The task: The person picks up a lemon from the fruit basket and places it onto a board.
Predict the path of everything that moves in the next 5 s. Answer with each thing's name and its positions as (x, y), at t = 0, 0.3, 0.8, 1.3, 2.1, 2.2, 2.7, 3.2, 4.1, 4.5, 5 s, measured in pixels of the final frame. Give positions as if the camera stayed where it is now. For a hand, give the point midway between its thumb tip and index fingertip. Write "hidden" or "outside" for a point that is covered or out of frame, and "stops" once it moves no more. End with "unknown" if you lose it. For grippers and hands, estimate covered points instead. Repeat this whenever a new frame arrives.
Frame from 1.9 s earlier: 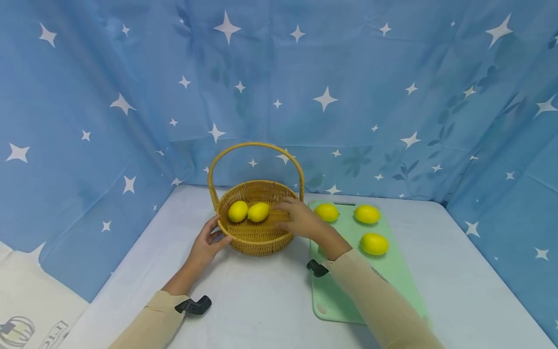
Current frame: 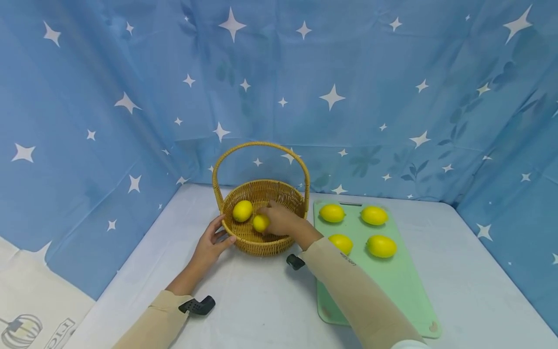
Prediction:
yellow lemon: (262, 223) (261, 221) (267, 218) (277, 222) (307, 244) (310, 247) (325, 261) (335, 273) (344, 286) stops
right hand: (262, 222) (262, 222) (266, 219) (277, 223) (306, 247) (310, 250) (324, 264) (336, 275) (344, 289) stops

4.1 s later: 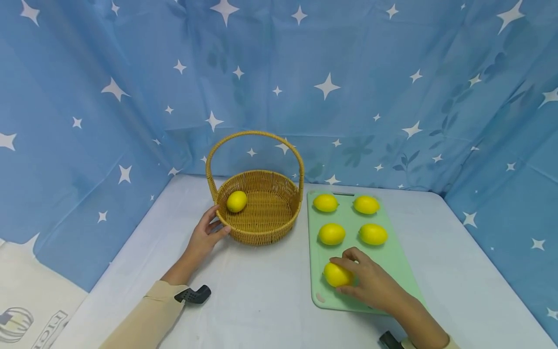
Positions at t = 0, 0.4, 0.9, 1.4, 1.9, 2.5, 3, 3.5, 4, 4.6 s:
right hand: (338, 277) (338, 280) (338, 279) (337, 275) (335, 277) (312, 262) (285, 231) (260, 213) (251, 212) (243, 214)

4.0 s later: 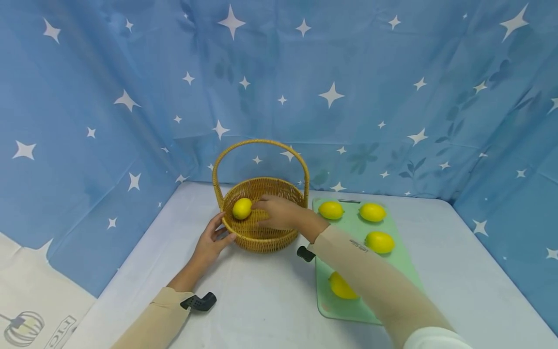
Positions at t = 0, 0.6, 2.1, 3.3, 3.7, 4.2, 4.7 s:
yellow lemon: (242, 208) (242, 208) (239, 220) (255, 221) (263, 222) (277, 224) (293, 228)
right hand: (257, 218) (248, 220) (241, 219) (258, 222) (265, 223) (280, 225) (295, 229)

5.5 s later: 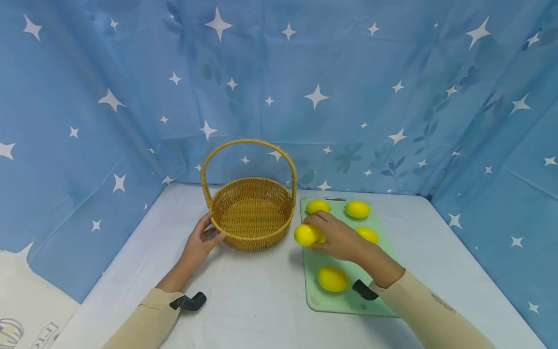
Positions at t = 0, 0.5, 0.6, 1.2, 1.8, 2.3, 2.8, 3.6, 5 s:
yellow lemon: (308, 235) (325, 239) (328, 239) (350, 245) (364, 255) (374, 265) (380, 272) (386, 279) (383, 277)
right hand: (311, 238) (328, 242) (331, 243) (352, 248) (366, 258) (376, 268) (382, 275) (385, 282) (381, 280)

